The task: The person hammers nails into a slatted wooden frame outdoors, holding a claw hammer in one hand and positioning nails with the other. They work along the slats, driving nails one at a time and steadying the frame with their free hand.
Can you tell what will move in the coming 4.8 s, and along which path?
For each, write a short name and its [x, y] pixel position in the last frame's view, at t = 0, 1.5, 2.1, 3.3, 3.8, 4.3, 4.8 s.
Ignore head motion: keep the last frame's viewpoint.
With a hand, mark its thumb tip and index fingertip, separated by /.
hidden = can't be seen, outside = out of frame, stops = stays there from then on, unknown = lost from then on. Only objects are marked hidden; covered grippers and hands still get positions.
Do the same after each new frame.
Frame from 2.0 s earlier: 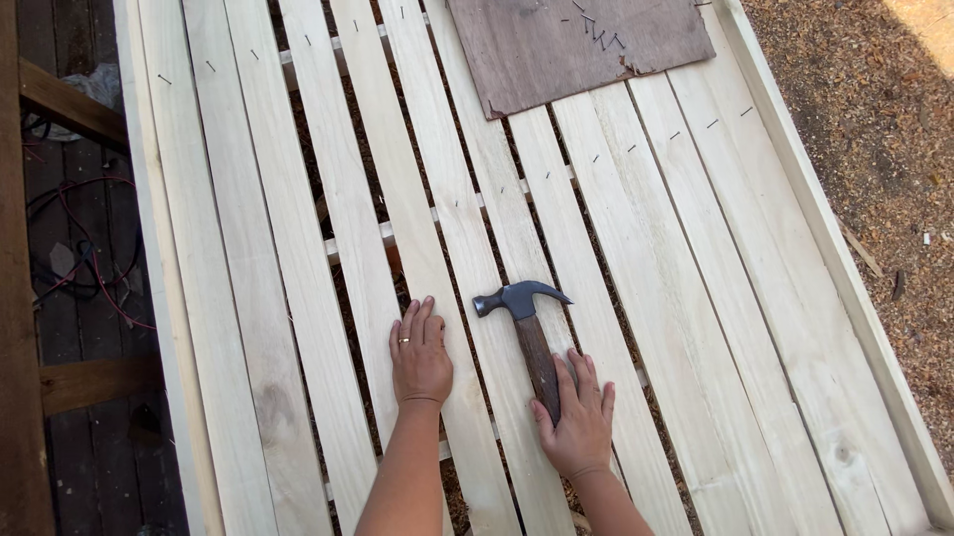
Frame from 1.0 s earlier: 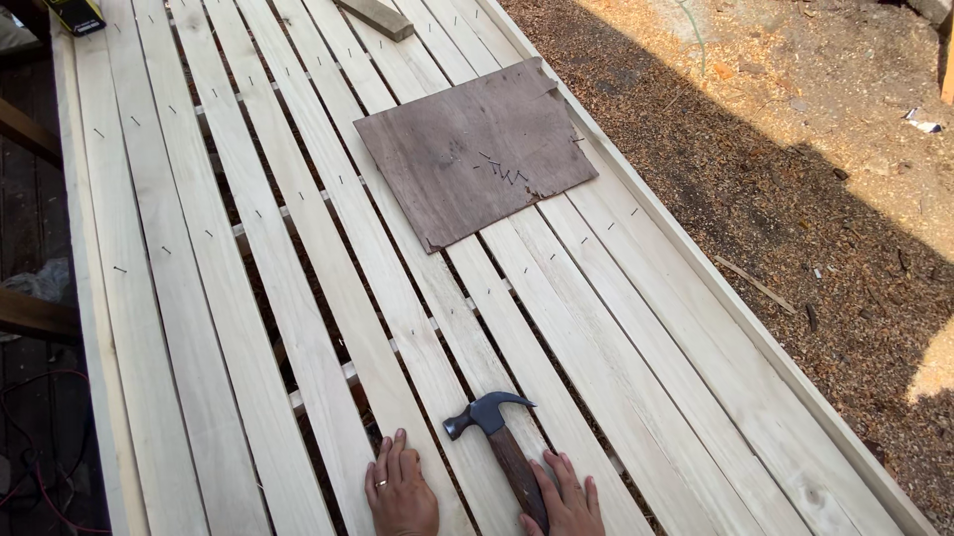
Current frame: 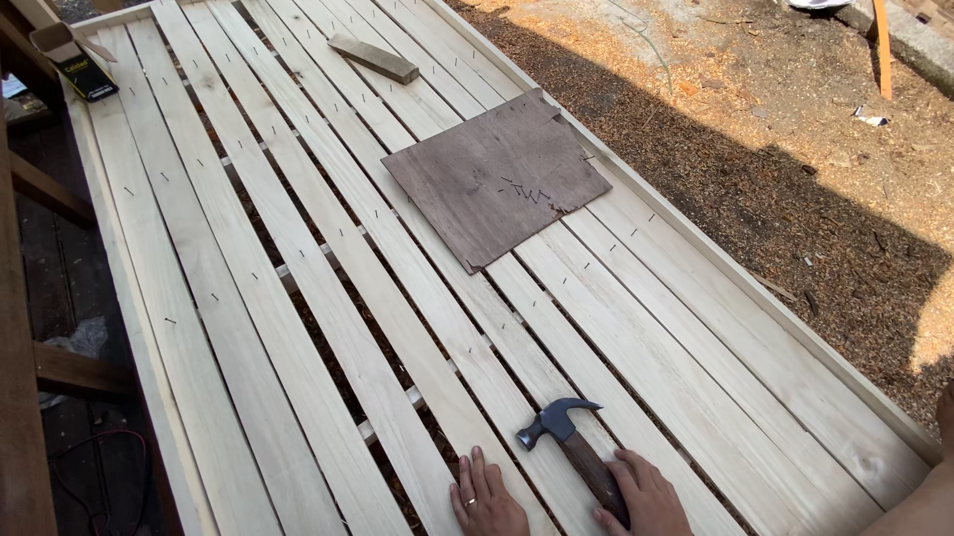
claw hammer: [583, 459] [538, 406] [540, 408] [467, 389] [503, 401] [499, 405] [461, 393]
left hand: [493, 470]/[492, 453] [420, 365]/[417, 368] [423, 370]/[420, 371] [431, 376]/[429, 379] [412, 383]/[399, 362] [453, 431]/[443, 408] [457, 432]/[445, 409]
right hand: [592, 505]/[604, 453] [533, 418]/[559, 412] [534, 425]/[561, 407] [480, 422]/[498, 416] [505, 435]/[522, 427] [500, 436]/[518, 417] [470, 423]/[486, 410]

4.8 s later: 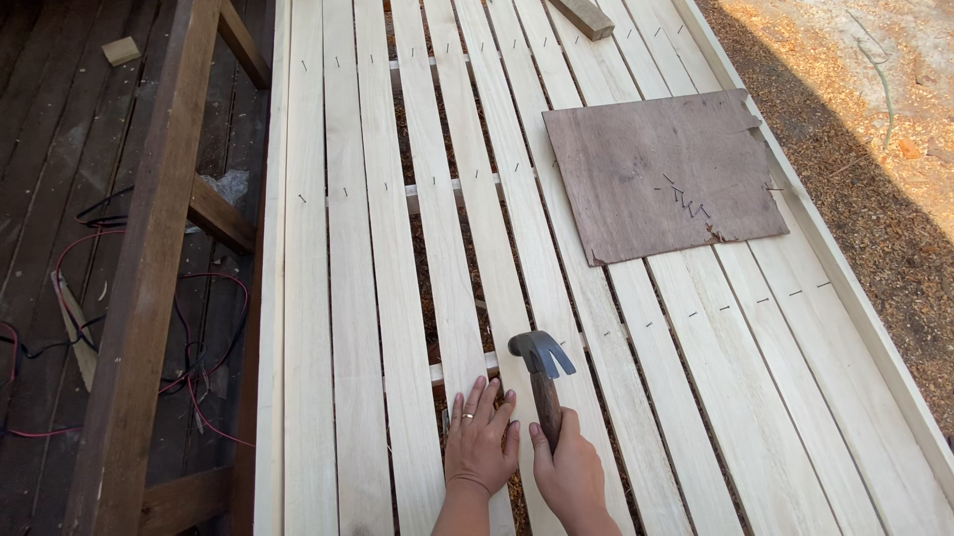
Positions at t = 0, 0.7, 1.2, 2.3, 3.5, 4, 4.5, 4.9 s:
claw hammer: [546, 399] [554, 394] [544, 402] [696, 427] stops
left hand: [515, 425]/[511, 397] [516, 422]/[512, 392] [511, 425]/[508, 395] [490, 432]/[486, 400] [650, 251]/[662, 225] [628, 260]/[644, 237] [645, 248]/[646, 243] [544, 372]/[550, 368]
right hand: [535, 426]/[554, 420] [545, 421]/[563, 420] [531, 425]/[551, 419] [620, 374]/[632, 354] [604, 390]/[622, 359] [603, 388]/[618, 361] [601, 394]/[616, 367] [610, 383]/[624, 360]

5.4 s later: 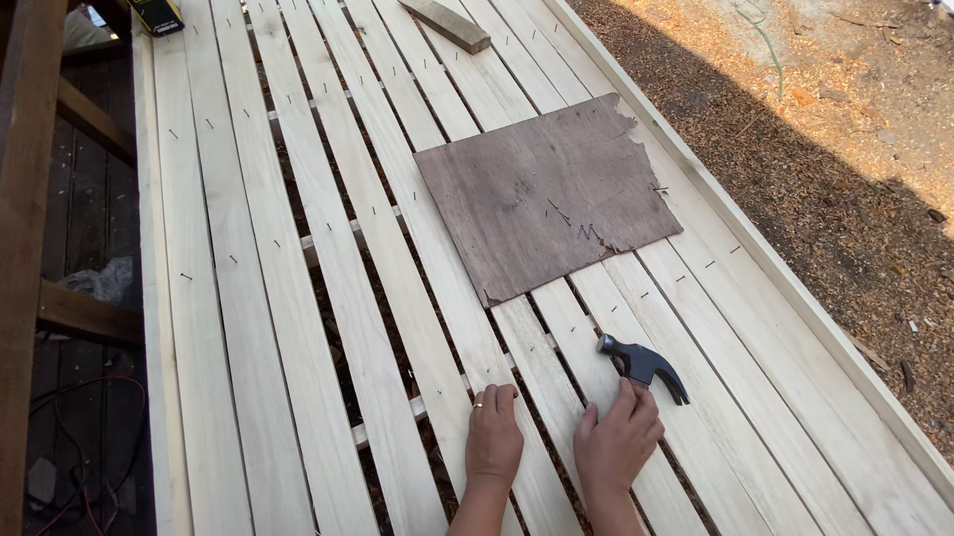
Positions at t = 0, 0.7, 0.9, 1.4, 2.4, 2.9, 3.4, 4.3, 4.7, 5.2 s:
claw hammer: [629, 399] [562, 456] [558, 459] [562, 453] [564, 453] [571, 445] [415, 443] [410, 432] [468, 451] [469, 450]
small nail: [504, 382] [510, 380] [471, 389] [369, 411] [389, 399] [395, 401] [395, 398] stops
left hand: [505, 411]/[513, 394] [508, 389]/[512, 374] [504, 381]/[505, 372] [374, 404]/[372, 404] [399, 395]/[396, 398] [406, 398]/[403, 401] [406, 396]/[402, 400] [408, 393]/[405, 399] [407, 393]/[404, 397] [397, 439]/[349, 415]
right hand: [592, 411]/[625, 385] [537, 467]/[590, 450] [536, 461]/[590, 447] [545, 461]/[595, 449] [551, 461]/[602, 448] [562, 460]/[582, 461] [434, 448]/[458, 438] [433, 441]/[461, 441] [477, 460]/[499, 458] [473, 459]/[497, 457]

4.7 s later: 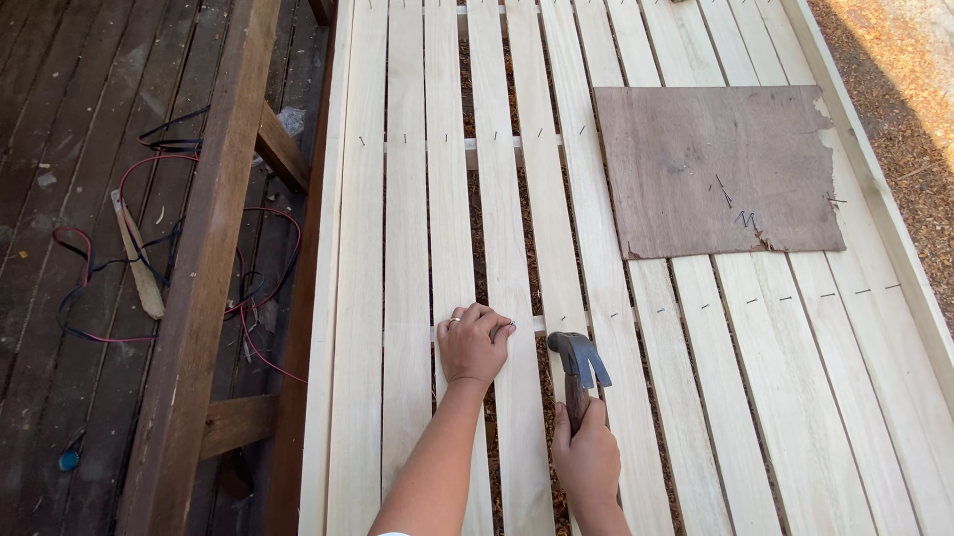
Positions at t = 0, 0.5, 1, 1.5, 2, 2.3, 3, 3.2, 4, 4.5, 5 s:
claw hammer: [577, 398] [575, 396] [578, 409] [546, 376] [542, 373] [558, 375] [550, 378] [551, 370] [564, 363] [557, 379] [617, 381]
left hand: [510, 327]/[506, 330] [489, 364]/[452, 328] [496, 365]/[462, 326] [496, 362]/[464, 324] [496, 362]/[463, 324] [496, 363]/[466, 325] [495, 364]/[466, 327] [494, 363]/[464, 326] [495, 360]/[465, 322] [494, 363]/[464, 326] [484, 371]/[462, 327]
right hand: [560, 408]/[578, 414] [555, 406]/[576, 412] [561, 449]/[593, 413] [535, 415]/[551, 416] [533, 409]/[546, 417] [543, 412]/[554, 408] [540, 416]/[554, 411] [541, 404]/[555, 414] [554, 402]/[559, 413] [547, 415]/[555, 413] [596, 416]/[621, 421]

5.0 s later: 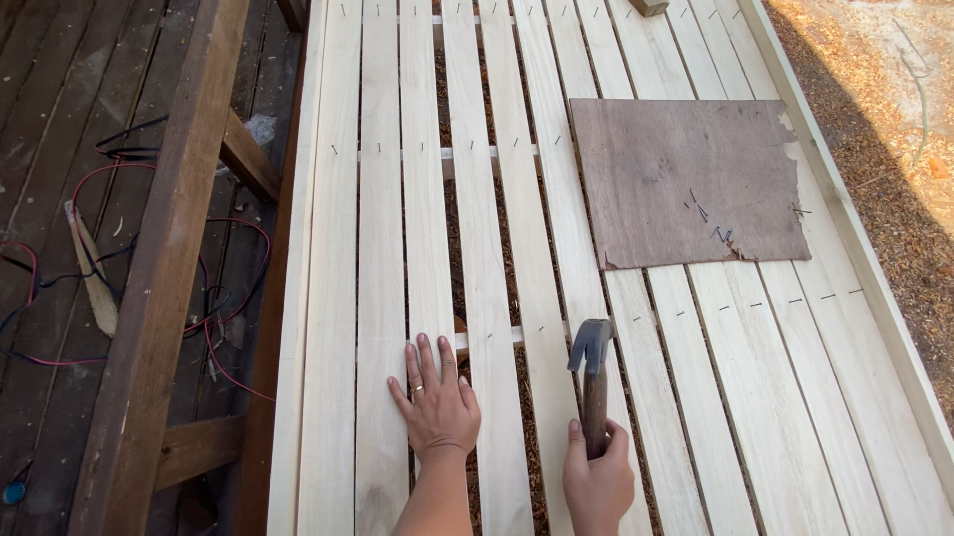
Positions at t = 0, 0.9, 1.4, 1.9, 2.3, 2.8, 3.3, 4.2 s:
claw hammer: [595, 390] [680, 403] [689, 394] [689, 394] [689, 394] [684, 384] [628, 435] [627, 429]
small nail: hidden hidden hidden hidden [557, 362] hidden hidden [405, 344]
left hand: [463, 382]/[440, 338] [445, 391]/[444, 350] [695, 265]/[696, 258] [701, 257]/[695, 251] [557, 369]/[551, 358] [545, 387]/[554, 370] [548, 382]/[561, 359] [407, 343]/[405, 339]
right hand: [575, 425]/[599, 429] [645, 374]/[691, 362] [650, 375]/[687, 365] [650, 377]/[686, 368] [646, 371]/[688, 354] [650, 366]/[694, 348] [588, 443]/[641, 422] [596, 432]/[645, 423]

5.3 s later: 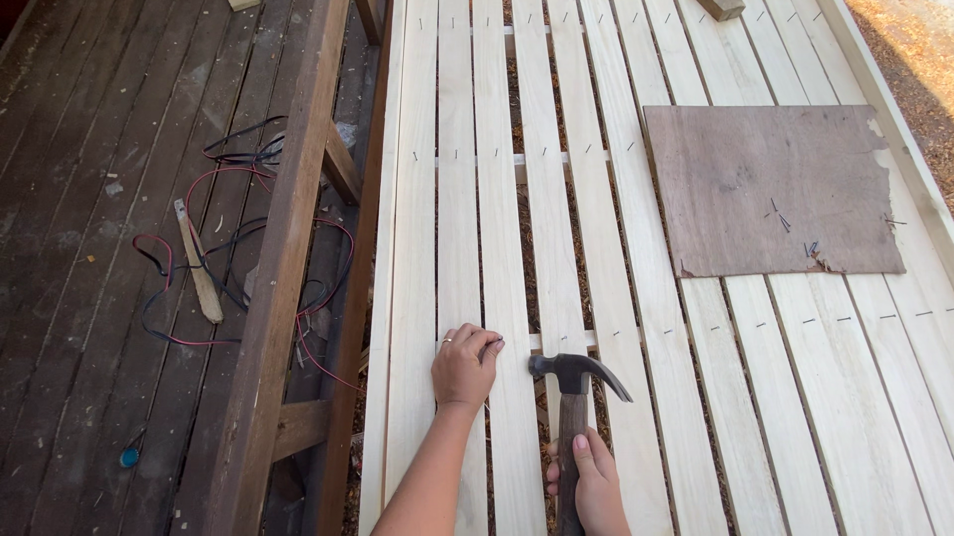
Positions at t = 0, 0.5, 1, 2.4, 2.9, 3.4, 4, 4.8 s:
claw hammer: [572, 417] [577, 419] [577, 418] [569, 409] [570, 409] [539, 388] [576, 381] [739, 427]
left hand: [500, 341]/[494, 343] [499, 339]/[496, 341] [500, 347]/[498, 351] [481, 354]/[475, 328] [497, 375]/[463, 340] [501, 374]/[466, 337] [500, 375]/[463, 338] [476, 385]/[444, 349]
right hand: [573, 431]/[556, 439] [562, 432]/[566, 437] [557, 432]/[560, 444] [550, 426]/[572, 415] [552, 426]/[572, 408] [530, 405]/[546, 385] [557, 401]/[578, 386] [695, 427]/[714, 433]

